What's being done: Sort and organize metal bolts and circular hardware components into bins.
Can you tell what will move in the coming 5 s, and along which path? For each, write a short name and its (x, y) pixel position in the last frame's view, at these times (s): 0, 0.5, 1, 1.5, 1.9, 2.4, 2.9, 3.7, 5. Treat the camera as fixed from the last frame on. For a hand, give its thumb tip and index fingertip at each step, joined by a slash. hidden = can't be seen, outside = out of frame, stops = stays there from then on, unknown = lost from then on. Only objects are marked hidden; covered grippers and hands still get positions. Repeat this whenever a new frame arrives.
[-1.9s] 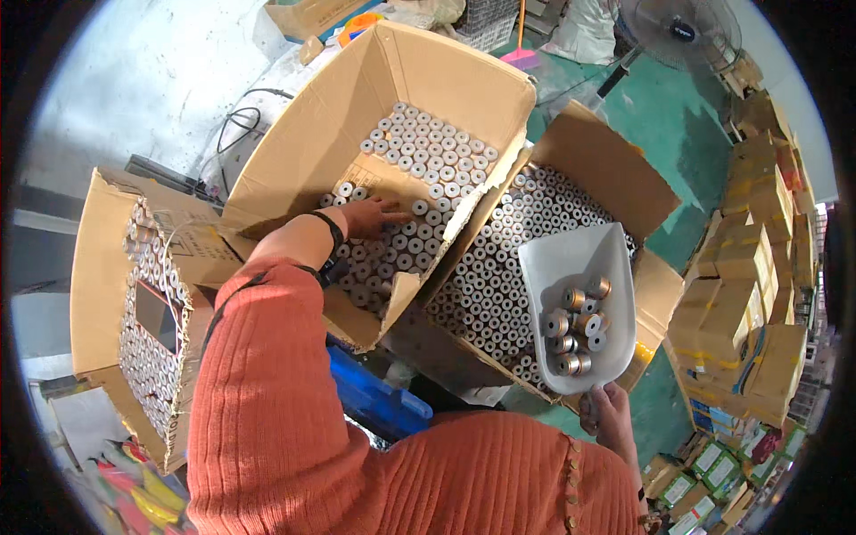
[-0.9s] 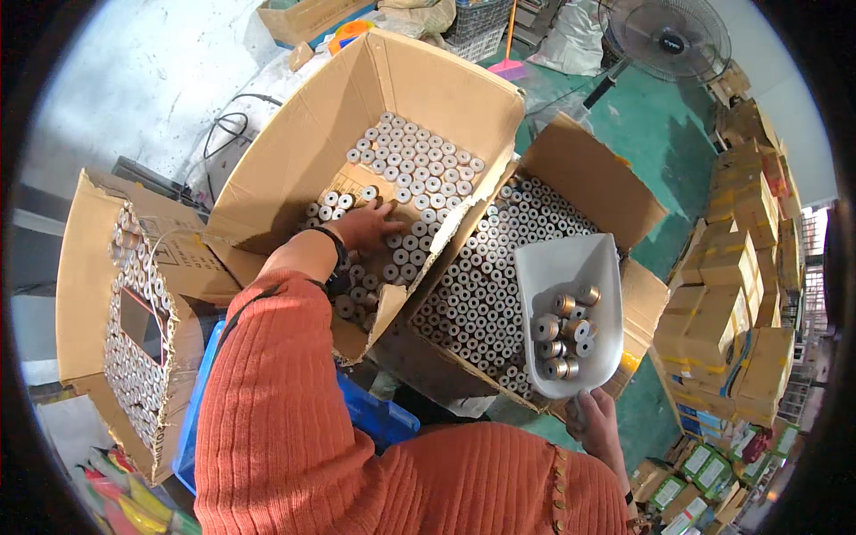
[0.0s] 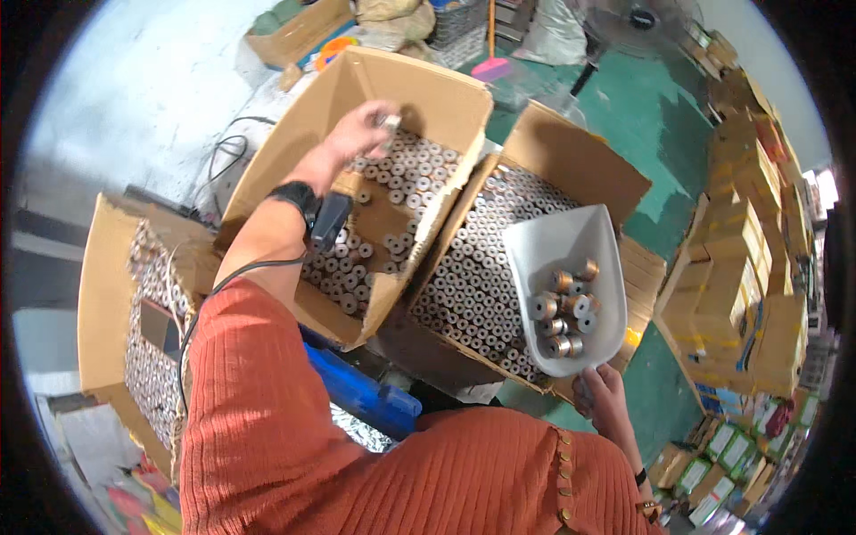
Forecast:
white plastic scoop: (568, 293) (560, 296) (566, 300) (561, 295) (563, 295) (556, 289) (548, 281) (559, 297) (558, 292)
handful of round copper-banded parts: (388, 123) (547, 225) hidden hidden hidden hidden hidden hidden hidden
handful of round copper-banded parts: hidden hidden hidden (410, 244) (376, 215) (377, 123) hidden hidden hidden
handful of round copper-banded parts: hidden hidden (327, 216) (327, 216) (327, 216) (327, 216) (327, 216) (326, 203) (340, 159)
left hand: (391, 140)/(399, 118) (537, 227)/(561, 211) (399, 266)/(428, 235) (400, 264)/(428, 237) (390, 244)/(401, 227) (380, 130)/(380, 120) (584, 328)/(597, 316) (353, 208)/(326, 194) (348, 166)/(340, 160)

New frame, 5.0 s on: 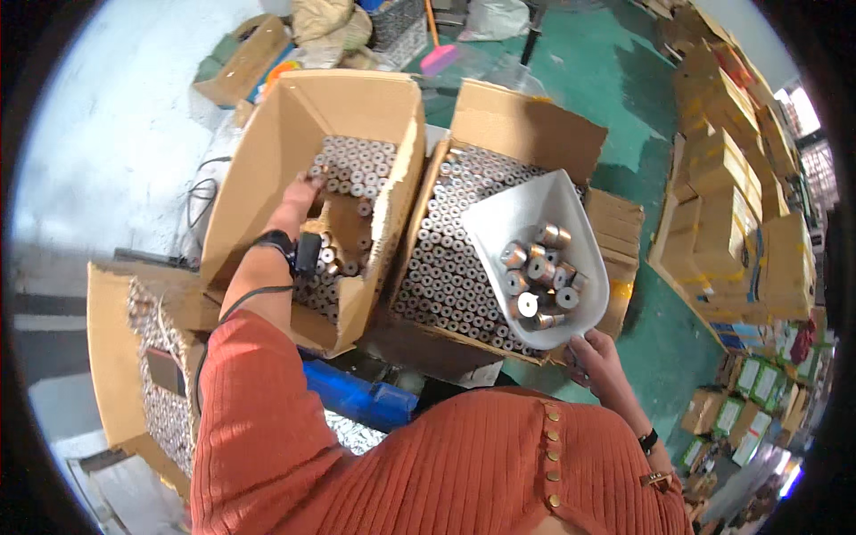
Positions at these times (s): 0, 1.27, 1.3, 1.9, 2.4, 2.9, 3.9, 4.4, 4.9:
handful of round copper-banded parts: hidden (309, 231) (310, 230) (358, 219) (367, 218) (373, 219) (544, 234) hidden hidden
left hand: (324, 180)/(317, 176) (337, 254)/(323, 228) (336, 253)/(320, 226) (372, 250)/(372, 213) (379, 247)/(389, 221) (372, 235)/(374, 215) (505, 244)/(523, 236) (354, 312)/(376, 273) (362, 322)/(379, 290)

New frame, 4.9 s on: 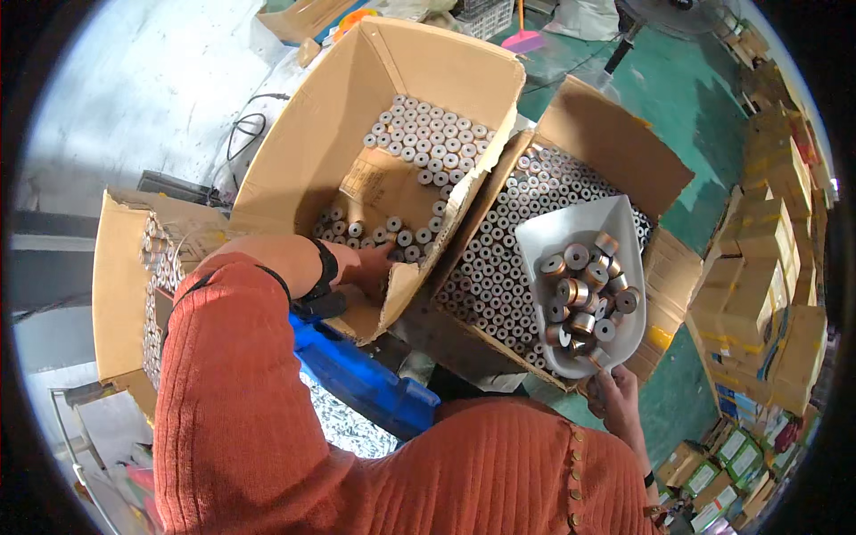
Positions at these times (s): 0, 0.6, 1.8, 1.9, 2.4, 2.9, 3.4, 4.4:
white plastic scoop: (583, 288) (576, 288) (577, 305) (586, 330) (596, 422) (569, 516) outside (160, 443)
handful of round copper-banded parts: hidden (368, 262) (577, 272) (605, 313) hidden hidden hidden hidden
left hand: (372, 306)/(394, 272) (361, 302)/(371, 288) (549, 324)/(578, 273) (574, 353)/(608, 303) (586, 411)/(641, 374) (478, 533)/outside outside outside
right hand: (601, 370)/(593, 375) (595, 373)/(586, 379) (606, 379)/(597, 385) (609, 390)/(601, 396) (614, 429)/(607, 434) (611, 468)/(609, 466) outside (169, 405)/(174, 401)

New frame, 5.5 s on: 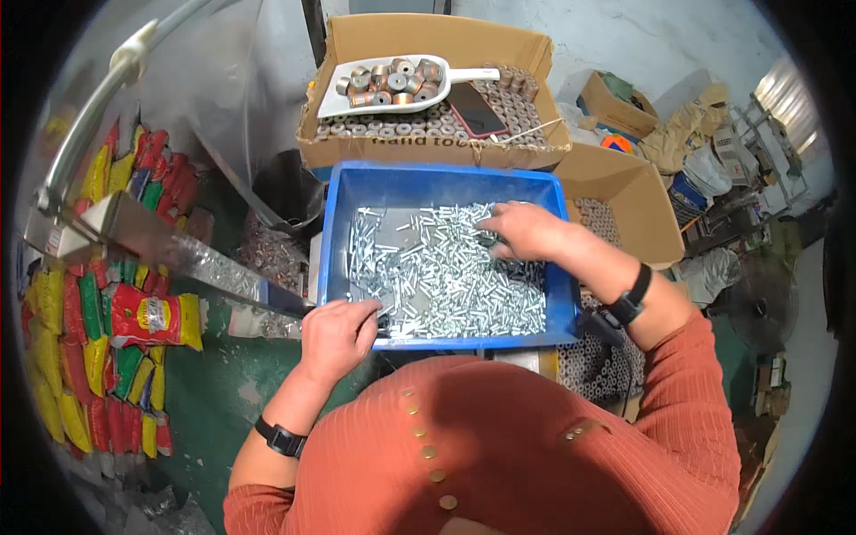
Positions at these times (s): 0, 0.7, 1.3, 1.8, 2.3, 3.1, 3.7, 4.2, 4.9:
small bunch of silver bolts: (490, 235) (518, 248) (433, 224) (323, 173) hidden hidden hidden hidden hidden
left hand: (372, 316)/(374, 308) (382, 326)/(387, 318) (391, 327)/(393, 320) (386, 327)/(392, 315) (358, 306)/(364, 298) (351, 305)/(354, 297) (363, 316)/(366, 307) (373, 320)/(378, 311) (382, 320)/(387, 310)
right hand: (497, 246)/(482, 219) (512, 250)/(513, 248) (439, 239)/(440, 236) (316, 161)/(318, 154) (620, 260)/(611, 253) (558, 332)/(552, 317) (576, 126)/(568, 122) (529, 91)/(529, 93) (452, 62)/(456, 58)

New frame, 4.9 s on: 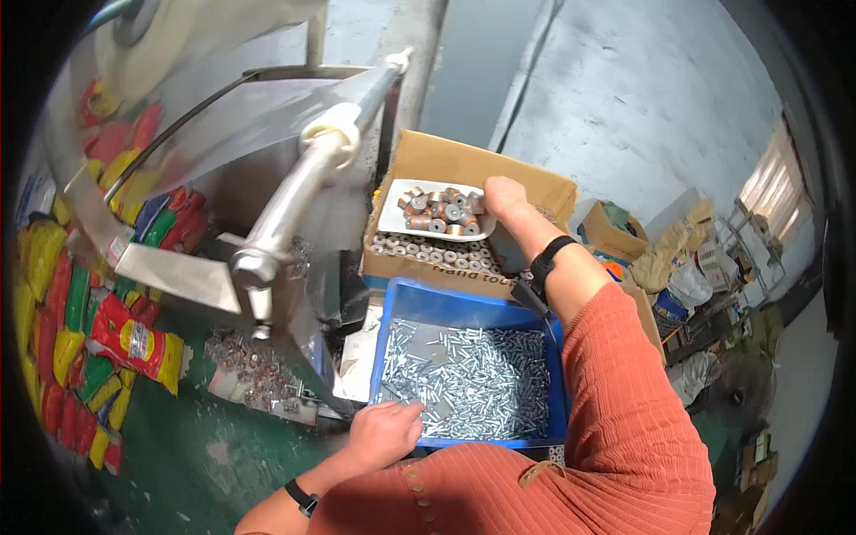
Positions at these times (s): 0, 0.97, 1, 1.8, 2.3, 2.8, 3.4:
small bunch of silver bolts: hidden hidden hidden (490, 397) (516, 365) (441, 346) (377, 286)
left hand: (416, 418)/(421, 410) (414, 412)/(416, 402) (412, 411)/(415, 402) (402, 407)/(405, 398) (411, 412)/(414, 405) (422, 417)/(424, 413) (422, 421)/(427, 414)
right hand: (490, 195)/(493, 191) (475, 349)/(466, 330) (491, 367)/(480, 347) (500, 405)/(489, 397) (506, 361)/(498, 360) (448, 358)/(448, 354) (387, 277)/(383, 267)

